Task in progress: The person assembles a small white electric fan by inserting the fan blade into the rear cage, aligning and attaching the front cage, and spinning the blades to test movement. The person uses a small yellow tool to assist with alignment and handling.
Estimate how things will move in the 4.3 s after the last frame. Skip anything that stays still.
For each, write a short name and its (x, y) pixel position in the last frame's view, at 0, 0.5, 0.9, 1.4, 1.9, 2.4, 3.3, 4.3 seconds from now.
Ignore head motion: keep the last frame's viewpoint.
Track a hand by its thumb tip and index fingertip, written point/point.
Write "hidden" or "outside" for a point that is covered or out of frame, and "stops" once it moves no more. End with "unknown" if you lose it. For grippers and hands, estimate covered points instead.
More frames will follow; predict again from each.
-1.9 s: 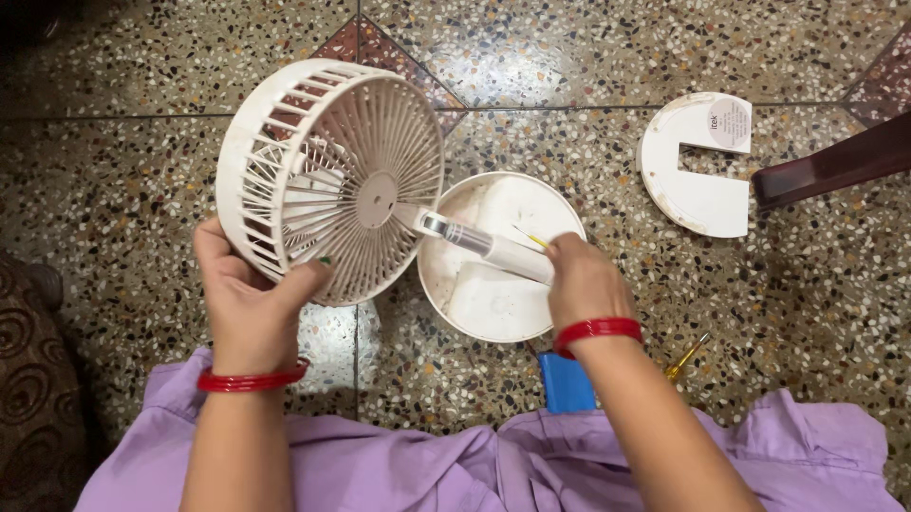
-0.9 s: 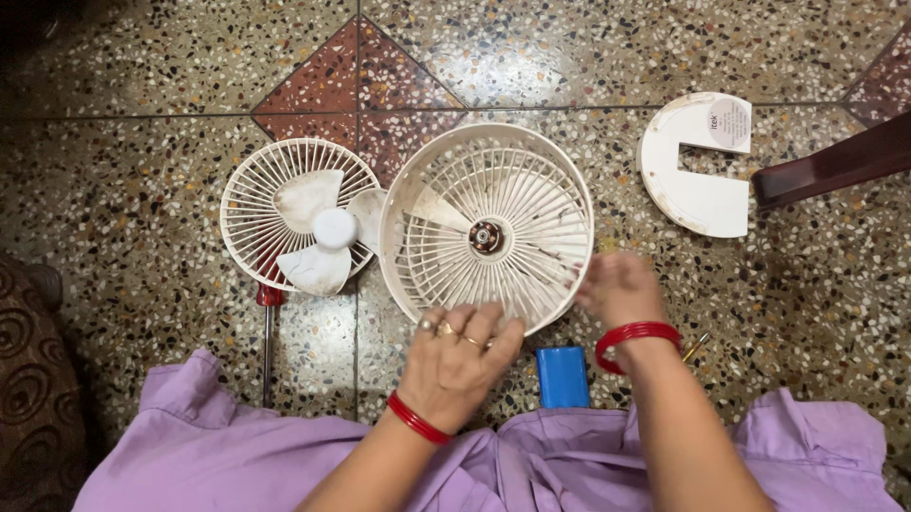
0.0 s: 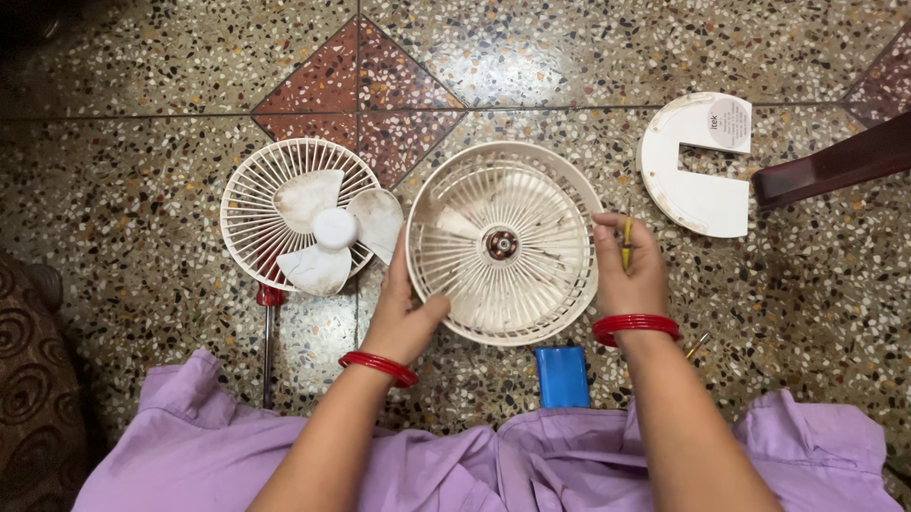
white fan rear cage with attached base: (501, 243) (472, 264) stops
small thin yellow screwdriver: (626, 239) (582, 237) (560, 244) (516, 245) (385, 281) (390, 280) stops
left hand: (443, 300)/(409, 221) (386, 312)/(357, 259) (386, 285)/(383, 242) (399, 273)/(391, 237) (369, 248)/(386, 253) (383, 253)/(394, 258) stops
right hand: (598, 231)/(593, 219) (563, 244)/(576, 230) (563, 260)/(562, 242) (514, 256)/(516, 245) (513, 234)/(511, 221) (516, 230)/(516, 229) (503, 238)/(494, 217) (594, 193)/(602, 173)

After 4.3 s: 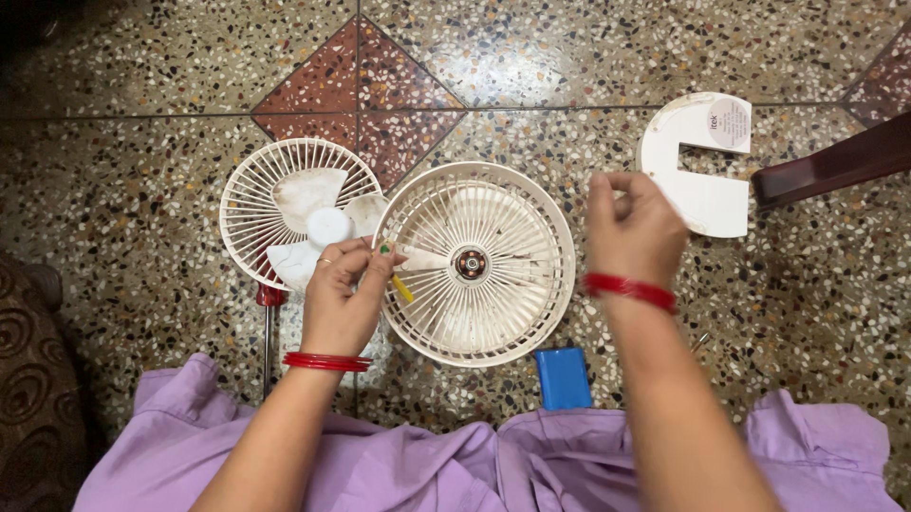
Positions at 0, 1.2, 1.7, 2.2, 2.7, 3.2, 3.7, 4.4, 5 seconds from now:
left hand: (386, 259)/(395, 258) (389, 263)/(393, 234) (389, 266)/(389, 235) (388, 266)/(386, 232) (390, 265)/(389, 234) (389, 266)/(389, 238) (389, 265)/(389, 236) (390, 263)/(388, 233) (384, 257)/(383, 229)
right hand: (597, 194)/(605, 174) (500, 274)/(497, 275) (468, 246)/(484, 271) (485, 287)/(481, 285) (440, 244)/(489, 179) (482, 264)/(476, 253) (487, 281)/(478, 272) (450, 259)/(486, 245) (474, 226)/(482, 260)

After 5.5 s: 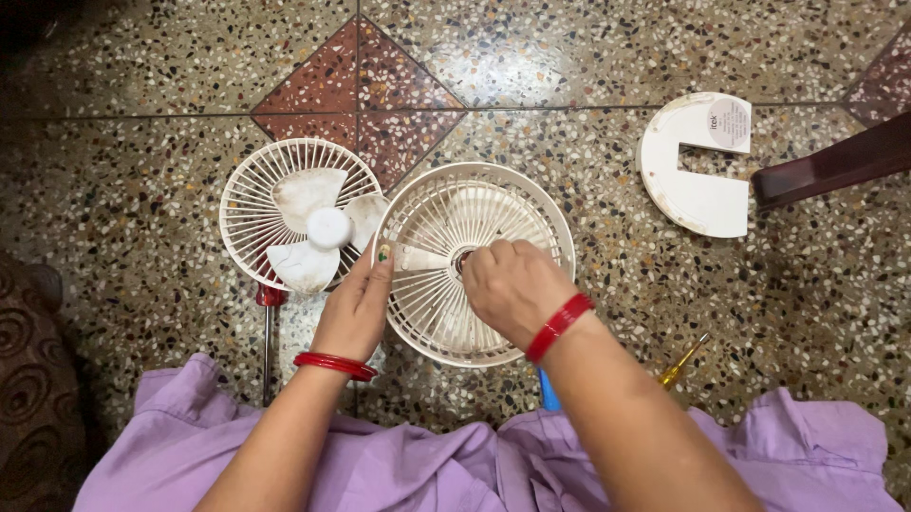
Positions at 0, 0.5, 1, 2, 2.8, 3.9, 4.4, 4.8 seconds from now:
small thin yellow screwdriver: hidden (478, 265) (555, 234) (536, 246) (538, 243) (539, 240) (513, 246) (480, 266)
white three-blade fan propeller: (329, 228) (329, 228) (329, 228) (328, 227) (363, 189) (477, 264) stops
left hand: (384, 263)/(381, 239) (383, 268)/(378, 239) (332, 273)/(270, 242) (363, 292)/(297, 240) (344, 286)/(358, 222) (434, 319)/(460, 274) (431, 322)/(434, 262) (380, 278)/(374, 242)
right hand: (487, 277)/(492, 276) (507, 286)/(496, 277) (569, 252)/(567, 238) (548, 259)/(546, 245) (547, 260)/(545, 243) (548, 250)/(549, 238) (523, 265)/(518, 242) (463, 296)/(491, 244)

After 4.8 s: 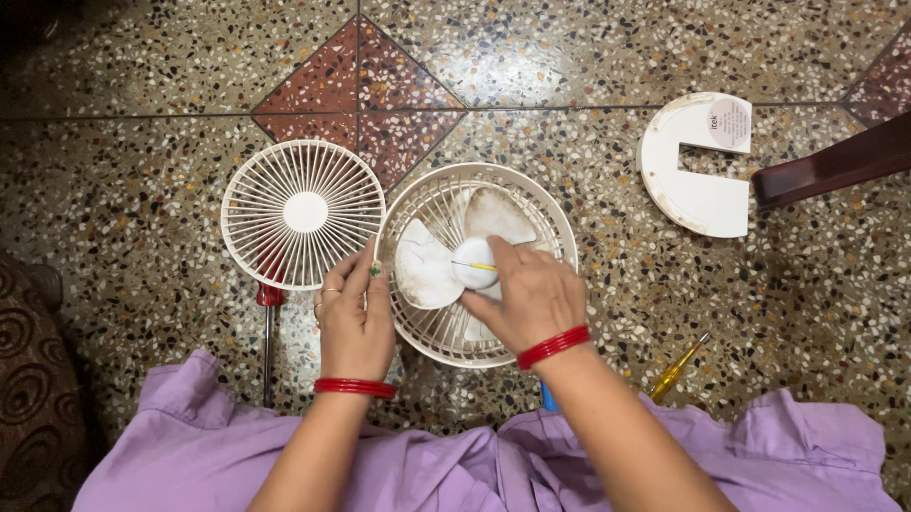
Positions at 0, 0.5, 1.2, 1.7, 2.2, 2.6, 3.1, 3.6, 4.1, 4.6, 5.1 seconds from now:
small thin yellow screwdriver: (481, 266) (476, 275) (460, 294) (459, 305) (453, 310) (497, 284) (498, 290) (499, 296) (673, 228) (505, 279) (501, 280)
white three-blade fan propeller: (475, 263) (472, 271) (458, 283) (462, 283) (459, 279) (480, 259) (471, 238) (415, 267) (387, 251) (410, 253) (378, 239)
left hand: (380, 278)/(375, 242) (378, 272)/(373, 240) (404, 275)/(368, 243) (293, 237)/(307, 253) (416, 275)/(376, 230) (281, 240)/(272, 227) (322, 240)/(364, 219) (388, 279)/(398, 244) (364, 269)/(368, 232) (395, 276)/(379, 239) (362, 260)/(356, 231)
right hand: (464, 296)/(492, 244) (469, 298)/(480, 241) (455, 313)/(473, 254) (469, 308)/(474, 255) (481, 287)/(468, 252) (474, 298)/(502, 236) (501, 269)/(478, 246) (449, 294)/(445, 278) (644, 197)/(617, 219) (460, 283)/(456, 279) (467, 296)/(465, 294)

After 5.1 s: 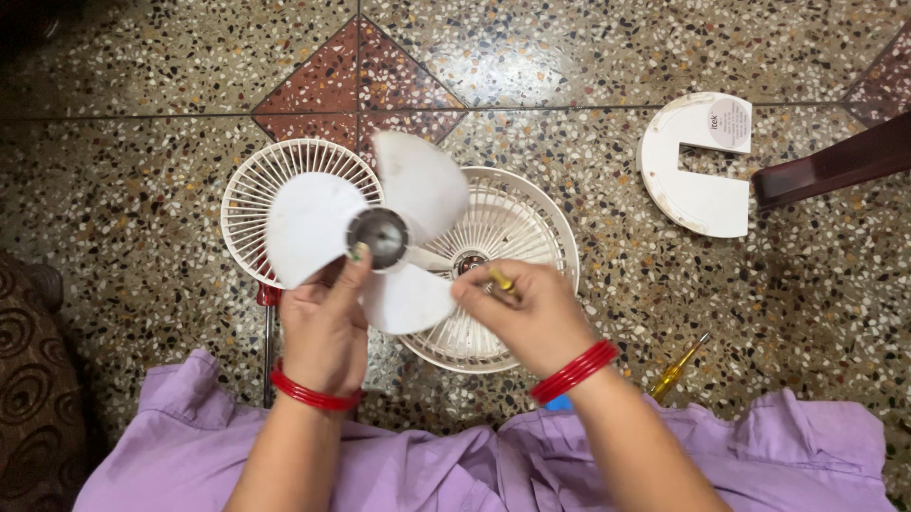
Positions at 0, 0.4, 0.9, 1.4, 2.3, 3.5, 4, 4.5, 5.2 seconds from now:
small thin yellow screwdriver: (500, 279) (446, 317) (600, 244) (554, 256) (532, 256) (549, 226) (380, 353) (442, 284) (450, 279)
white three-blade fan propeller: (377, 238) (376, 233) (478, 190) (411, 249) (418, 247) (470, 282) (463, 265) (436, 252) (407, 210)
left hand: (360, 258)/(355, 230) (357, 254)/(356, 231) (359, 258)/(379, 221) (376, 273)/(382, 242) (380, 273)/(385, 243) (472, 313)/(468, 280) (434, 279)/(430, 274) (437, 283)/(422, 264) (406, 232)/(388, 196)
right hand: (466, 294)/(464, 293) (459, 319)/(440, 267) (550, 219)/(547, 251) (503, 246)/(504, 257) (494, 256)/(520, 285) (489, 223)/(530, 172) (403, 355)/(368, 268) (446, 272)/(447, 194) (475, 261)/(443, 205)

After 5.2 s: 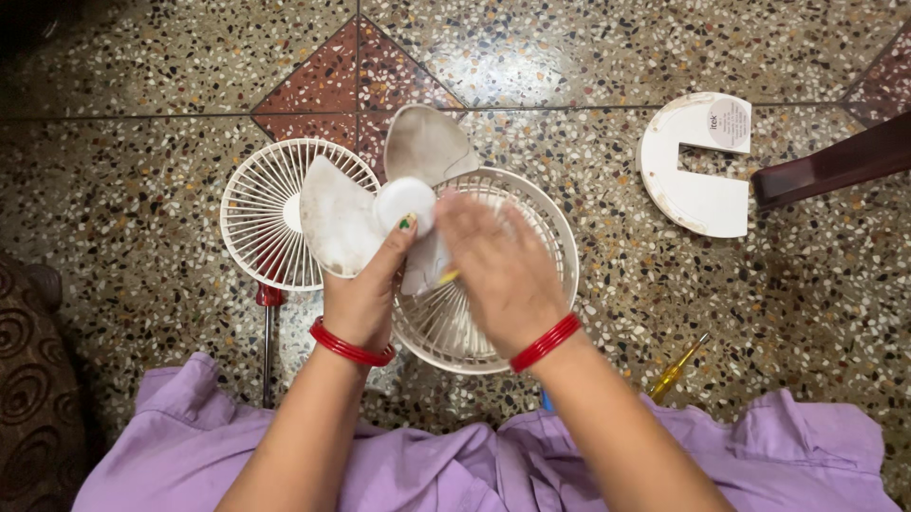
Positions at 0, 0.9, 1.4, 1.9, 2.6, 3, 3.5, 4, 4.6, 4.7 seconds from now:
small thin yellow screwdriver: (448, 277) (524, 247) (535, 213) (544, 226) (555, 241) (525, 220) (526, 213) (518, 243) (523, 225) (517, 217)
white three-blade fan propeller: (406, 208) (408, 190) (420, 213) (403, 208) (421, 221) (431, 245) (404, 223) (445, 216) (414, 218) (423, 222)
left hand: (405, 230)/(386, 195) (316, 253)/(363, 201) (402, 254)/(403, 226) (388, 249)/(384, 228) (407, 259)/(400, 235) (421, 272)/(409, 233) (402, 258)/(370, 211) (401, 248)/(392, 203) (390, 247)/(382, 210) (400, 251)/(392, 215)
right hand: (473, 259)/(441, 203) (479, 245)/(486, 230) (536, 235)/(553, 173) (507, 261)/(497, 230) (520, 236)/(534, 230) (522, 235)/(536, 195) (533, 232)/(530, 209) (489, 260)/(479, 261) (524, 242)/(533, 202) (528, 254)/(519, 204)

